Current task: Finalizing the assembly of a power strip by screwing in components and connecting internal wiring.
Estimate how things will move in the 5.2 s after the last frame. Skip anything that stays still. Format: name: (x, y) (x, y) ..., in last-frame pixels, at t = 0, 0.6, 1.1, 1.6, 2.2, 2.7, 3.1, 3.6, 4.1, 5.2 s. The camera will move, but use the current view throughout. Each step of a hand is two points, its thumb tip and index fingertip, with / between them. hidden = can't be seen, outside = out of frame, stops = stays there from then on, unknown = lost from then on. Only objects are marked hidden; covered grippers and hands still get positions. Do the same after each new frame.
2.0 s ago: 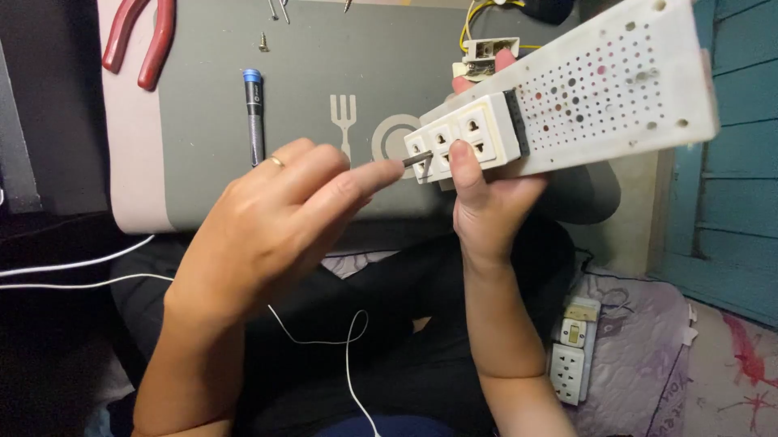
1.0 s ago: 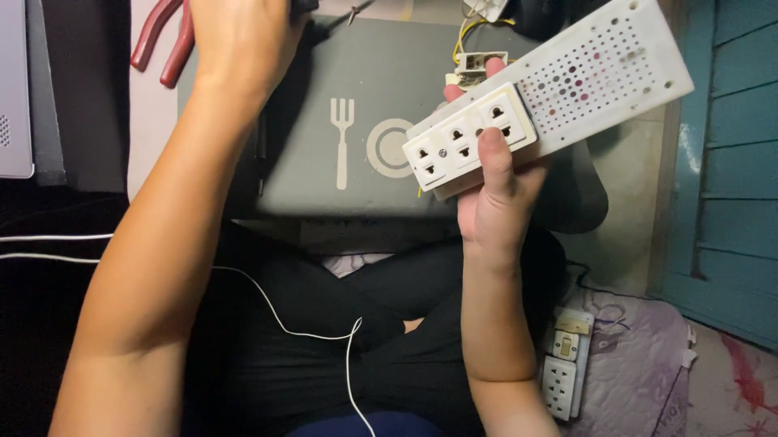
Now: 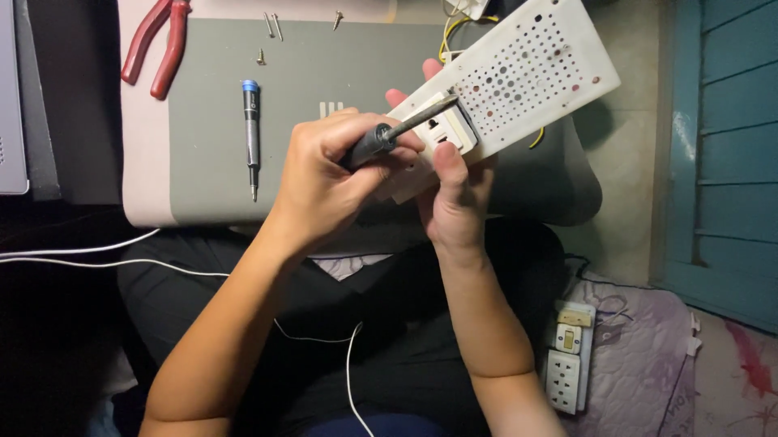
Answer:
white perforated board with socket block: (489, 100) (485, 97) (530, 103) (529, 100) (530, 101) (534, 125) (540, 132) (541, 135) (544, 127) (548, 129)
black-handled screwdriver: (387, 135) (376, 115) (350, 150) (351, 152) (344, 150) (339, 157) (334, 148) (336, 146) (334, 145) (347, 148)
silver screw: hidden hidden (449, 137) (445, 141) (441, 141) (430, 147) (434, 143) (434, 145) (438, 142) (441, 143)
left hand: (389, 169)/(414, 145) (406, 151)/(400, 141) (359, 161)/(353, 137) (362, 163)/(357, 141) (352, 161)/(350, 135) (355, 185)/(348, 163) (355, 176)/(347, 136) (364, 185)/(348, 143) (357, 181)/(336, 117) (359, 184)/(358, 147)
right hand: (436, 153)/(468, 70) (434, 154)/(459, 97) (457, 146)/(522, 68) (452, 148)/(514, 68) (449, 151)/(530, 73) (440, 159)/(528, 80) (439, 154)/(515, 67) (441, 156)/(519, 70) (446, 155)/(528, 73) (448, 157)/(531, 76)

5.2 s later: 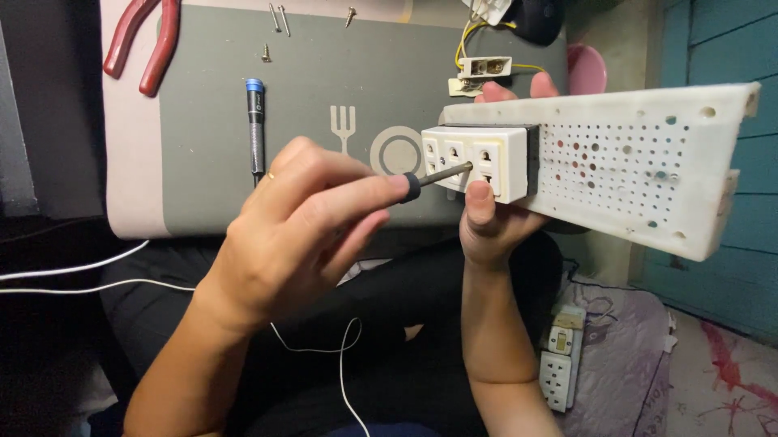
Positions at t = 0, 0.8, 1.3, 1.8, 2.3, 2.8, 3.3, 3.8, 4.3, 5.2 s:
white perforated board with socket block: (582, 158) (579, 152) (573, 151) (548, 115) (519, 119) (495, 137) (526, 136) (644, 126) (635, 122) (583, 129)
black-handled screwdriver: (399, 188) (388, 186) (390, 187) (214, 61) (224, 90) (224, 109) stops
white switch with green rocker and wires: (489, 10) (489, 10) (489, 10) (489, 10) (489, 10) (489, 10) (489, 10) (489, 10) (454, 10) (395, 11)
silver screw: (470, 165) (470, 162) (469, 163) (480, 162) (459, 166) (428, 184) (455, 182) (597, 156) (588, 156) (531, 174)
left hand: (386, 209)/(394, 174) (391, 214)/(382, 144) (385, 202)/(391, 157) (211, 86)/(213, 48) (211, 124)/(202, 74) (425, 228)/(421, 150) (454, 228)/(440, 151) (495, 61)/(511, 37) (462, 9)/outside (403, 37)/outside
right hand: (473, 178)/(566, 99) (474, 176)/(566, 98) (470, 179)/(558, 97) (558, 171)/(523, 78) (542, 149)/(500, 80) (539, 190)/(482, 104) (562, 181)/(497, 101) (714, 160)/(647, 58) (706, 153)/(637, 62) (652, 139)/(567, 72)

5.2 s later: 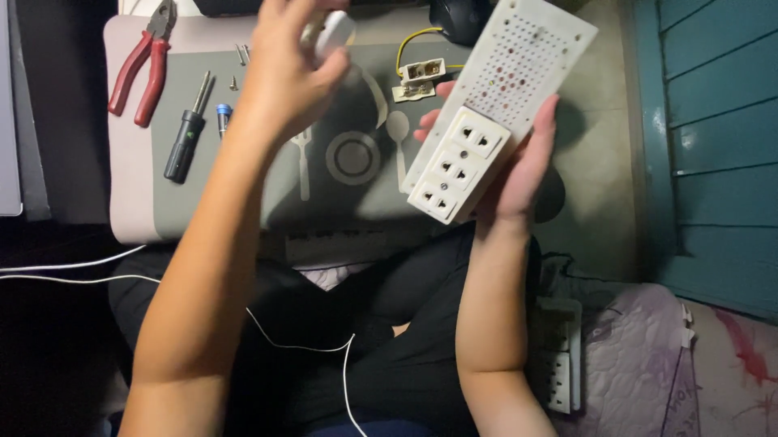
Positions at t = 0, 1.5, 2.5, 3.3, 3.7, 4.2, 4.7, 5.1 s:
white perforated board with socket block: (500, 107) (380, 146) (365, 161) (363, 160) (364, 160) (363, 161) (363, 159) (360, 166)
white switch with green rocker and wires: (331, 34) (150, 136) (175, 144) (182, 139) (185, 142) (174, 137) (204, 162) (215, 171)
silver screw: (463, 154) (356, 213) (339, 224) (338, 225) (338, 225) (336, 226) (329, 227) (326, 232)
left hand: (334, 52)/(340, 1) (208, 107)/(127, 88) (220, 153)/(168, 114) (231, 133)/(171, 102) (234, 146)/(176, 110) (224, 125)/(160, 100) (246, 129)/(180, 117) (254, 133)/(191, 135)
right hand: (554, 104)/(479, 60) (427, 140)/(364, 103) (409, 147)/(343, 126) (403, 154)/(348, 121) (406, 151)/(346, 124) (404, 157)/(350, 122) (417, 159)/(355, 122) (417, 154)/(342, 131)

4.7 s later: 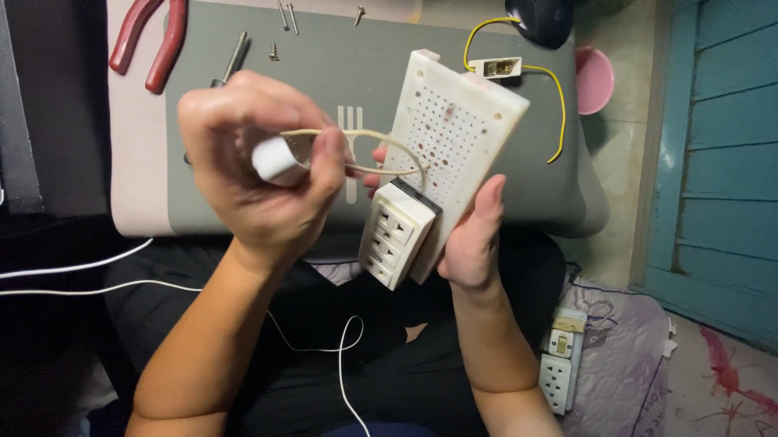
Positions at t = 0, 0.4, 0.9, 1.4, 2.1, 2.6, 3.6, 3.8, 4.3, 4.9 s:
white perforated board with socket block: (435, 168) (432, 176) (432, 177) (452, 173) (441, 173) (437, 171) (417, 176) stops
white switch with green rocker and wires: (277, 159) (291, 173) (308, 197) (352, 218) (387, 150) (411, 158) (414, 156) (428, 157) stops
silver screw: (387, 238) (384, 244) (385, 244) (406, 227) hidden hidden hidden hidden hidden hidden
left hand: (332, 126)/(275, 111) (344, 134)/(285, 135) (352, 149)/(302, 161) (399, 190)/(379, 183) (405, 164)/(377, 114) (443, 185)/(422, 124) (434, 177)/(435, 132) (427, 177)/(421, 127) (424, 196)/(430, 126) (426, 200)/(422, 119)
right hand: (504, 182)/(428, 122) (504, 175)/(415, 132) (502, 182)/(441, 129) (526, 165)/(451, 112) (497, 199)/(501, 120) (494, 183)/(477, 132) (419, 198)/(456, 116) (435, 196)/(468, 117) (433, 184)/(503, 98) (440, 194)/(450, 121)

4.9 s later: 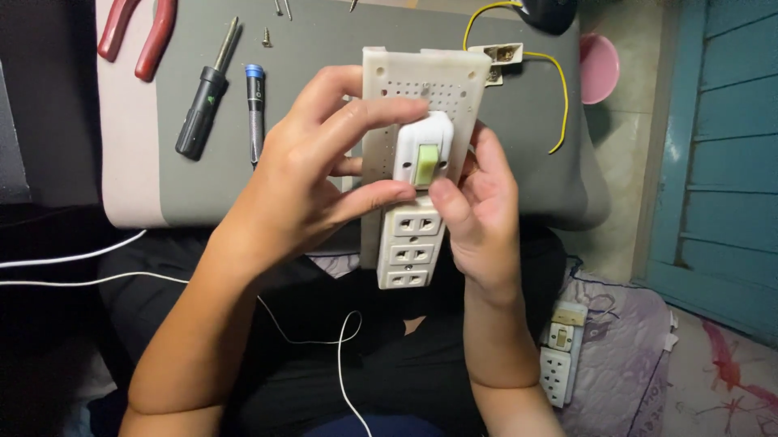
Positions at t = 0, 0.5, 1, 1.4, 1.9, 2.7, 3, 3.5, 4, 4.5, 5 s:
white perforated board with socket block: (417, 170) (410, 171) (421, 166) (447, 162) (444, 173) (426, 179) (429, 174) (456, 146) stops
white switch with green rocker and wires: (424, 152) (417, 155) (431, 156) (457, 154) (449, 164) (431, 164) (434, 159) (466, 127) (458, 125) (457, 134) (460, 134)
left hand: (423, 195)/(419, 111) (403, 190)/(409, 117) (417, 196)/(417, 89) (376, 130)/(382, 69) (372, 136)/(404, 71) (423, 167)/(429, 134) (401, 147)/(419, 114) (263, 38)/(262, 6) (283, 4)/outside (284, 25)/(274, 15) (275, 9)/outside
right hand: (438, 188)/(449, 112) (420, 190)/(438, 117) (430, 188)/(453, 116) (453, 194)/(484, 118) (449, 205)/(482, 125) (430, 200)/(455, 123) (433, 195)/(459, 119) (465, 160)/(492, 99) (449, 153)/(481, 94) (459, 166)/(480, 99) (460, 169)/(486, 100)

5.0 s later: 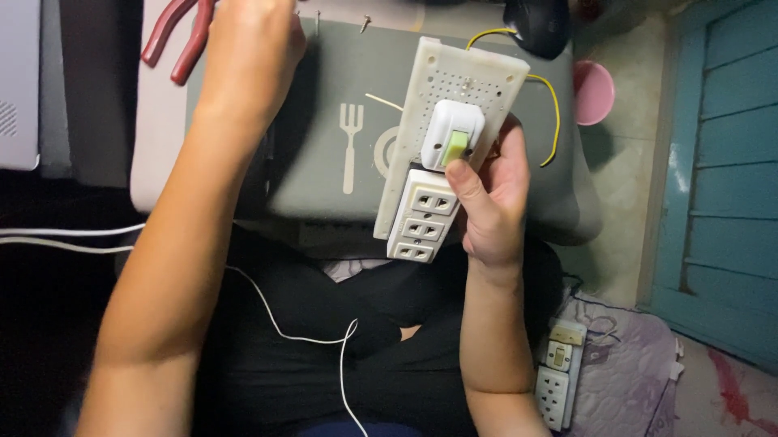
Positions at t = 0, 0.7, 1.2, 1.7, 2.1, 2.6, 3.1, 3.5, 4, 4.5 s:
white perforated board with socket block: (447, 148) (431, 154) (430, 155) (433, 153) (432, 155) (432, 154) (445, 154) (447, 152) (459, 152) (456, 152)
white switch with green rocker and wires: (452, 136) (437, 135) (436, 135) (437, 136) (434, 136) (435, 134) (449, 138) (445, 145) (457, 160) (457, 143)
long silver screw: hidden hidden hidden hidden hidden hidden hidden (432, 163) (450, 184) hidden
left hand: (292, 24)/outside (414, 146)/(421, 122) (418, 165)/(421, 146) (412, 167)/(419, 142) (416, 175)/(428, 149) (413, 176)/(431, 138) (408, 167)/(424, 128) (404, 156)/(413, 134) (430, 189)/(417, 159) (427, 161)/(415, 154)
right hand: (451, 167)/(477, 106) (433, 167)/(464, 105) (432, 167)/(459, 109) (428, 168)/(467, 110) (430, 171)/(463, 113) (429, 173)/(465, 112) (441, 166)/(477, 109) (442, 180)/(482, 114) (453, 196)/(505, 124) (446, 179)/(495, 119)

